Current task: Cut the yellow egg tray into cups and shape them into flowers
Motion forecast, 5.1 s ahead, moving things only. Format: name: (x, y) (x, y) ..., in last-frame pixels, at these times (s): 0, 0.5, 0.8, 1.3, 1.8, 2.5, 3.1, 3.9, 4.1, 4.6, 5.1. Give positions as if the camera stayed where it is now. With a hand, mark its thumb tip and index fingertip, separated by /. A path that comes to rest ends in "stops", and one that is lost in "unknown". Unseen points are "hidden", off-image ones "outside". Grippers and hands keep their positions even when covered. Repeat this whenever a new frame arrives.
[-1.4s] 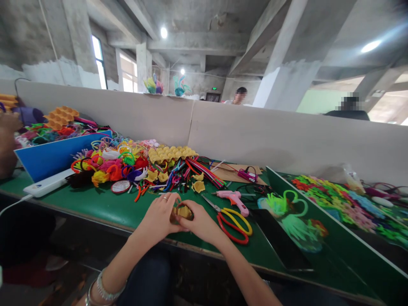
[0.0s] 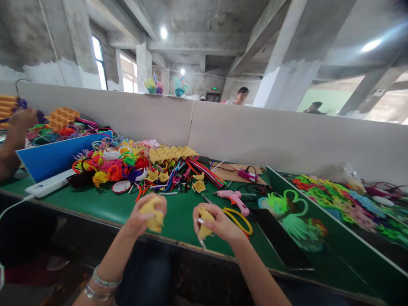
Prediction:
yellow egg tray cup: (205, 224) (200, 203) (204, 196) (209, 185) stops
yellow egg tray cup: (153, 214) (163, 204) (171, 210) (171, 204) (180, 204) (206, 221) (205, 210) (184, 201) (186, 200) (191, 203) (180, 201)
scissors with red and yellow handles: (227, 213) (227, 213) (227, 213) (227, 213) (224, 215) (229, 213) (240, 201) (215, 218) (214, 218) (216, 217) (212, 218)
left hand: (152, 212)/(156, 210) (160, 195)/(169, 201) (170, 201)/(180, 208) (168, 195)/(181, 199) (179, 198)/(187, 198) (196, 208)/(209, 214) (196, 197)/(211, 205) (179, 196)/(184, 190) (182, 195)/(186, 189) (182, 197)/(190, 194) (175, 197)/(188, 197)
right hand: (201, 220)/(195, 219) (193, 210)/(192, 203) (205, 172)/(209, 162) (219, 200)/(215, 198) (235, 228)/(230, 214) (237, 225)/(239, 219) (238, 208)/(242, 203) (211, 222)/(216, 211) (209, 223)/(215, 210) stops

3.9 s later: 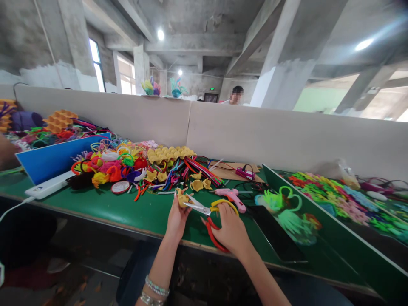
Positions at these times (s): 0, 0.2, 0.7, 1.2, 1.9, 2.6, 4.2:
left hand: (177, 195)/(182, 189) (179, 193)/(184, 188) (180, 195)/(188, 193) (173, 195)/(186, 195) (178, 195)/(193, 197) (176, 194)/(185, 189) (181, 196)/(180, 187)
right hand: (208, 219)/(213, 208) (207, 220)/(212, 208) (206, 218)/(210, 210) (205, 220)/(211, 210) (201, 222)/(207, 213) (206, 219)/(211, 209) (202, 220)/(208, 211)

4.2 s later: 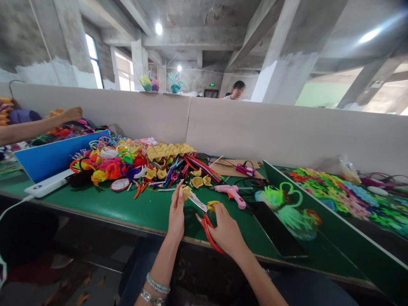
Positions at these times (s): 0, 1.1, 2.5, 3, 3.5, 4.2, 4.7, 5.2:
left hand: (182, 193)/(180, 183) (179, 191)/(185, 190) (183, 193)/(189, 187) (182, 191)/(187, 188) (191, 196)/(186, 189) (177, 192)/(184, 188) (185, 193)/(187, 188) (181, 192)/(185, 188)
right hand: (202, 216)/(208, 208) (202, 218)/(208, 215) (200, 219)/(207, 216) (200, 219)/(207, 217) (208, 210)/(214, 210) (202, 216)/(208, 208) (202, 217)/(208, 210) (200, 220)/(206, 215)

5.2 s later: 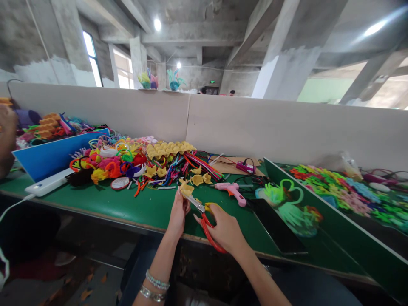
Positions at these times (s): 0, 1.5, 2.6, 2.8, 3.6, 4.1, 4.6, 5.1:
scissors with red and yellow handles: (206, 212) (213, 207) (210, 207) (208, 209) (211, 206) (211, 207) (210, 209) (218, 207)
left hand: (181, 189)/(185, 186) (187, 191)/(182, 189) (169, 189)/(182, 185) (176, 189)/(182, 187) (183, 190)/(186, 186) (184, 190)/(186, 187) (182, 189)/(186, 188) (178, 188)/(185, 192)
right hand: (200, 217)/(206, 213) (205, 209)/(212, 206) (203, 211)/(211, 205) (202, 214)/(210, 204) (209, 211)/(216, 202) (209, 213)/(212, 205) (207, 214)/(210, 207) (217, 212)/(221, 204)

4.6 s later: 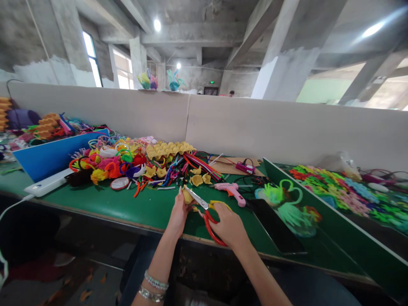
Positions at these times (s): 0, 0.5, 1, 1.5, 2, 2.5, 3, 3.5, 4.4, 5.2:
left hand: (182, 189)/(186, 189) (178, 188)/(184, 192) (178, 189)/(182, 185) (182, 190)/(187, 188) (182, 190)/(184, 187) (181, 189)/(184, 185) (179, 189)/(183, 184) (183, 190)/(185, 185) (194, 196)/(186, 185) (175, 188)/(182, 185)
right hand: (207, 215)/(210, 207) (216, 212)/(220, 204) (213, 214)/(218, 203) (208, 215)/(212, 204) (206, 217)/(210, 207) (204, 218)/(207, 210) (204, 218)/(206, 212) (202, 217)/(207, 215) (209, 209)/(216, 212) (204, 213)/(212, 206)

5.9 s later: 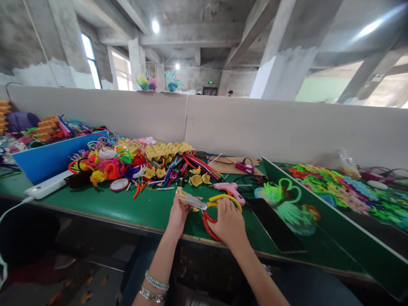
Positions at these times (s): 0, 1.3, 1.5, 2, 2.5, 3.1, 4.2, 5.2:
scissors with red and yellow handles: (208, 208) (209, 206) (209, 206) (214, 204) (210, 208) (208, 210) (220, 200) (221, 200)
left hand: (179, 189)/(188, 193) (179, 190)/(192, 190) (179, 189)/(192, 190) (178, 190)/(190, 190) (181, 190)/(186, 188) (180, 190)/(190, 192) (173, 189)/(180, 188) (173, 189)/(186, 192)
right hand: (207, 212)/(215, 201) (209, 210)/(214, 202) (209, 211)/(213, 203) (211, 209)/(217, 200) (207, 213)/(212, 202) (207, 215)/(210, 207) (228, 206)/(224, 196) (220, 203)/(229, 196)

